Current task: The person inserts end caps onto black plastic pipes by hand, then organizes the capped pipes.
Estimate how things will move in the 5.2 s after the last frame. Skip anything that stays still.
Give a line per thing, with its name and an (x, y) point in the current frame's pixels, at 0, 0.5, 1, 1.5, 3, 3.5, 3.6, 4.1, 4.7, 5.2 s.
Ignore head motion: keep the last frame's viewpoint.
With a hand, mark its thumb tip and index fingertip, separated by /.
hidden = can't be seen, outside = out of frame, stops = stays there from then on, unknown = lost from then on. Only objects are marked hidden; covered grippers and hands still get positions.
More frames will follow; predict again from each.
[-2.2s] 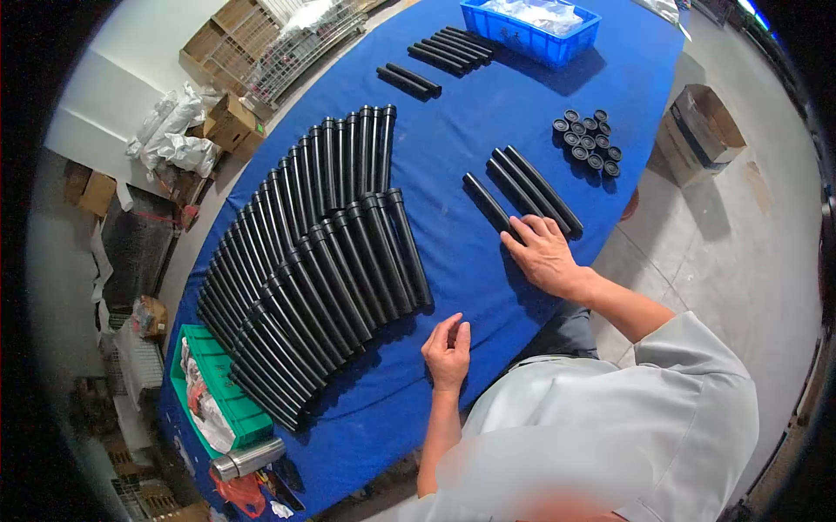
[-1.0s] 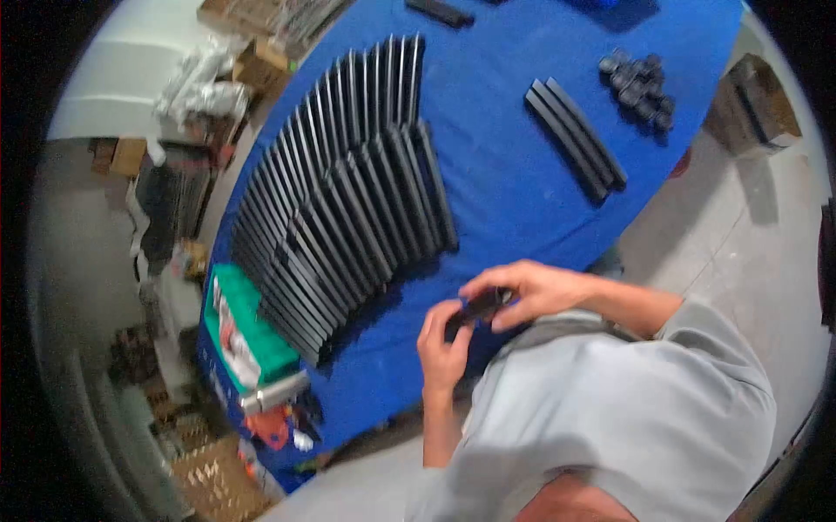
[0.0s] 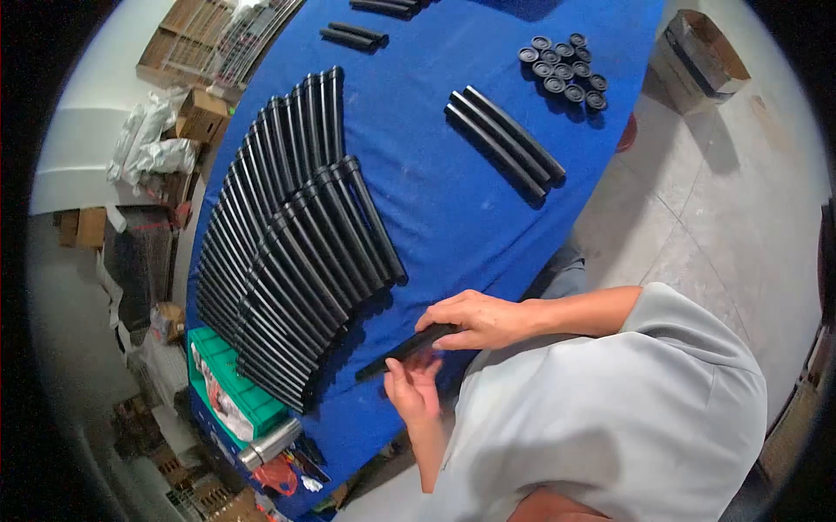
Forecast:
black plastic pipe: (406, 350) (431, 339) (425, 354) (445, 338) (403, 344) (396, 353) (397, 364) (410, 371) (408, 351) (384, 364)
black round end cap: (596, 100) (596, 100) (596, 100) (596, 100) (598, 106) (438, 235) (437, 225) (434, 232) (434, 232) (431, 291)
left hand: (393, 362)/(405, 351) (430, 351)/(413, 340) (433, 373)/(423, 351) (446, 360)/(434, 344) (415, 346)/(401, 326) (406, 354)/(395, 331) (401, 370)/(393, 345) (397, 390)/(409, 366) (407, 357)/(400, 335) (398, 358)/(386, 344)
right hand: (440, 353)/(421, 331) (443, 344)/(428, 323) (439, 360)/(422, 348) (456, 344)/(449, 323) (598, 118)/(602, 96) (449, 249)/(437, 226) (449, 234)/(439, 218) (436, 367)/(404, 349) (432, 333)/(433, 302) (442, 304)/(430, 284)

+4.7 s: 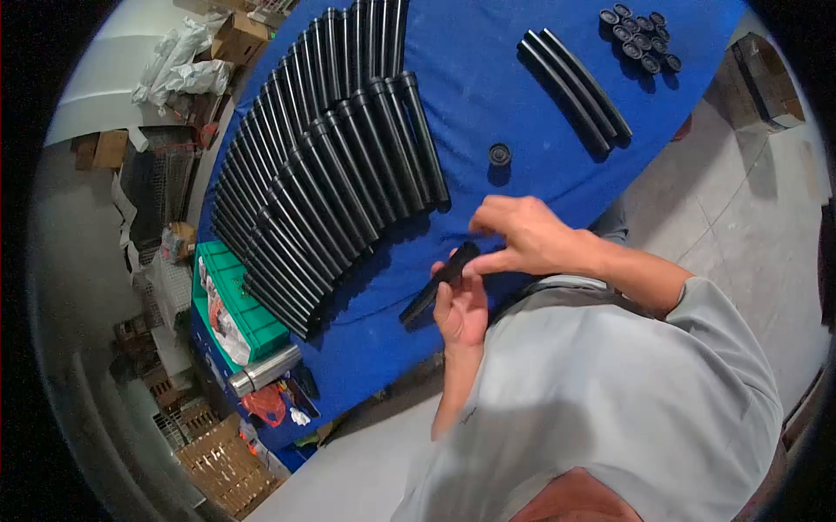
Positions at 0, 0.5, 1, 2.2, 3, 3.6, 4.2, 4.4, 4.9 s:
black plastic pipe: (439, 283) (412, 292) (413, 294) (418, 278) (426, 269) (428, 269) (430, 266) (430, 272) (426, 272)
black round end cap: (499, 154) (484, 216) (475, 258) (480, 240) (483, 237) (482, 233) (486, 233) (488, 246) (483, 245)
left hand: (437, 289)/(433, 264) (428, 287)/(419, 270) (434, 286)/(421, 272) (427, 272)/(417, 252) (422, 276)/(414, 262) (424, 278)/(412, 265) (423, 281)/(408, 261) stops
right hand: (476, 263)/(482, 229) (491, 234)/(481, 210) (482, 272)/(467, 246) (468, 260)/(464, 246) (476, 255)/(473, 233) (487, 261)/(471, 227) (468, 251)/(463, 237) (475, 261)/(461, 233) (474, 261)/(463, 239)

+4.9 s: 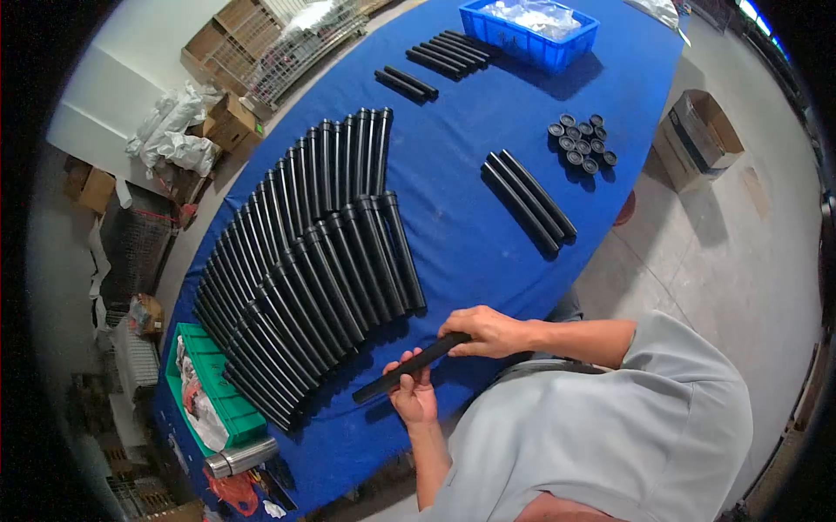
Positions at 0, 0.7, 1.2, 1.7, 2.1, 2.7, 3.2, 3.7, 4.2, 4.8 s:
right hand: (453, 354)/(442, 336) (456, 362)/(447, 345) (463, 370)/(453, 352) (459, 360)/(449, 343) (463, 361)/(451, 342) (458, 362)/(449, 345) (471, 354)/(449, 321) (455, 349)/(445, 331) stops

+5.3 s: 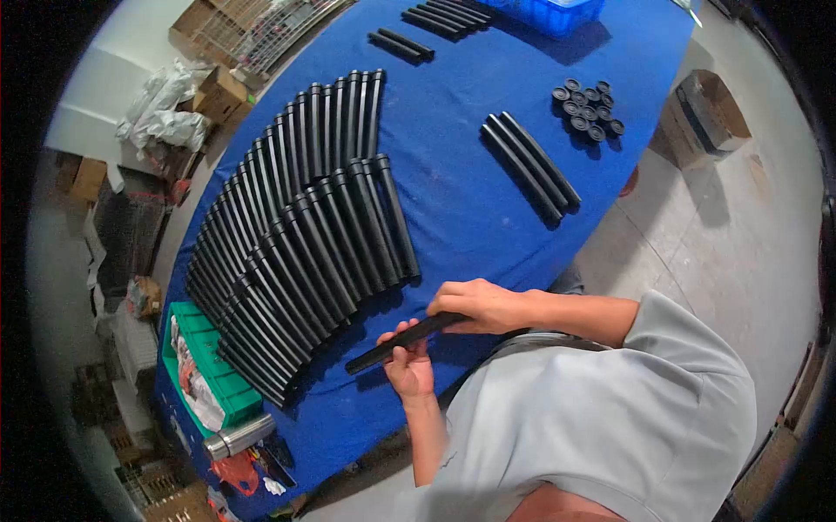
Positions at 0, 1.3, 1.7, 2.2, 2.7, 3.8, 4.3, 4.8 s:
black plastic pipe: (406, 339) (413, 335) (414, 332) (416, 330) (446, 289) (350, 234) (328, 248) (328, 248)
black round end cap: (456, 316) (465, 310) (464, 306) (469, 305) (483, 238) (320, 181) (303, 195) (303, 195)
left hand: (398, 351)/(388, 335) (404, 349)/(392, 335) (402, 347)/(393, 332) (396, 350)/(390, 332) (391, 356)/(386, 334) (416, 339)/(407, 326) stops
right hand: (447, 332)/(434, 314) (453, 333)/(442, 314) (450, 329)/(439, 309) (453, 330)/(442, 308) (461, 267)/(459, 244) (320, 231)/(346, 233) (320, 222)/(348, 213) (521, 212)/(528, 173)

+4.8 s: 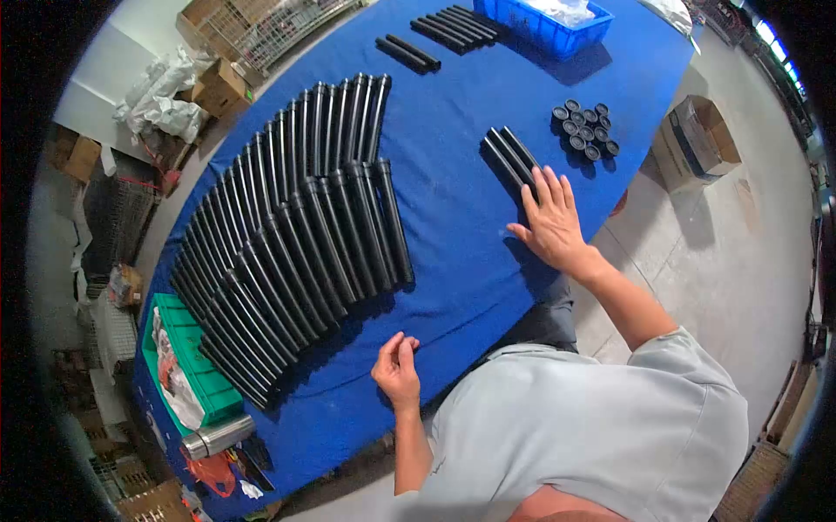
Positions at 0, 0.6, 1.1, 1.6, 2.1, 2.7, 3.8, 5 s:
black plastic pipe: (511, 171) (487, 195) (410, 347) (426, 336) (436, 341) (406, 365) (445, 351) (455, 373)
left hand: (402, 342)/(402, 334) (403, 342)/(401, 335) (404, 359)/(377, 328) (382, 372)/(372, 361) (403, 381)/(399, 369) (402, 373)/(387, 353) (436, 385)/(429, 363) (448, 417)/(446, 396)
right hand: (517, 224)/(526, 187) (489, 236)/(492, 205) (474, 345)/(442, 328) (460, 328)/(441, 309) (455, 345)/(439, 324) (443, 366)/(417, 316) (457, 361)/(433, 343) (463, 386)/(449, 368)

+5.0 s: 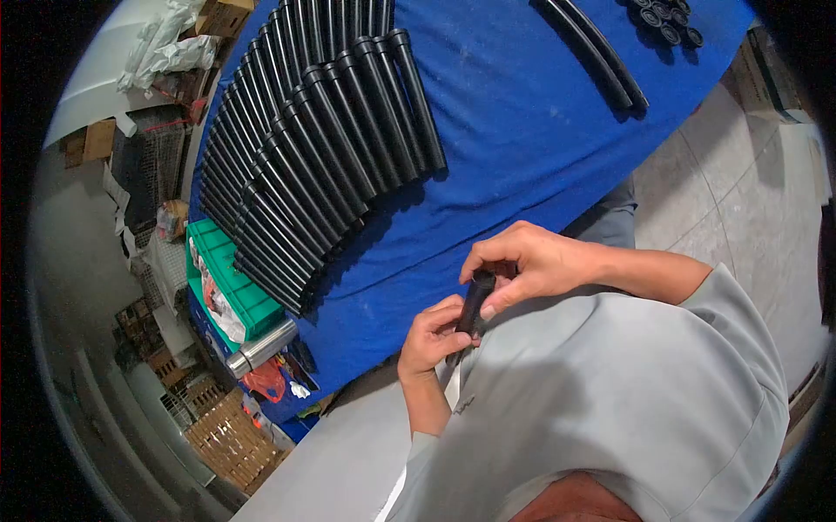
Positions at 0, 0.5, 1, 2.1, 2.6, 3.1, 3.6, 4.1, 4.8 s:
black plastic pipe: (474, 304) (481, 289) (414, 255) (415, 236) (414, 238) (414, 241) (442, 247) (462, 271) (470, 295)
black round end cap: (671, 35) (671, 35) (671, 35) (629, 44) (500, 73) stops
left hand: (474, 339)/(476, 310) (462, 316)/(464, 296) (446, 267)/(447, 238) (428, 242)/(416, 220) unknown
right hand: (489, 313)/(475, 286) (490, 298)/(478, 267) (469, 221)/(477, 234) (618, 53)/(639, 44) (502, 87)/(507, 60) (496, 223)/(475, 174) (478, 247)/(467, 221) (481, 290)/(453, 267) (485, 310)/(468, 290)

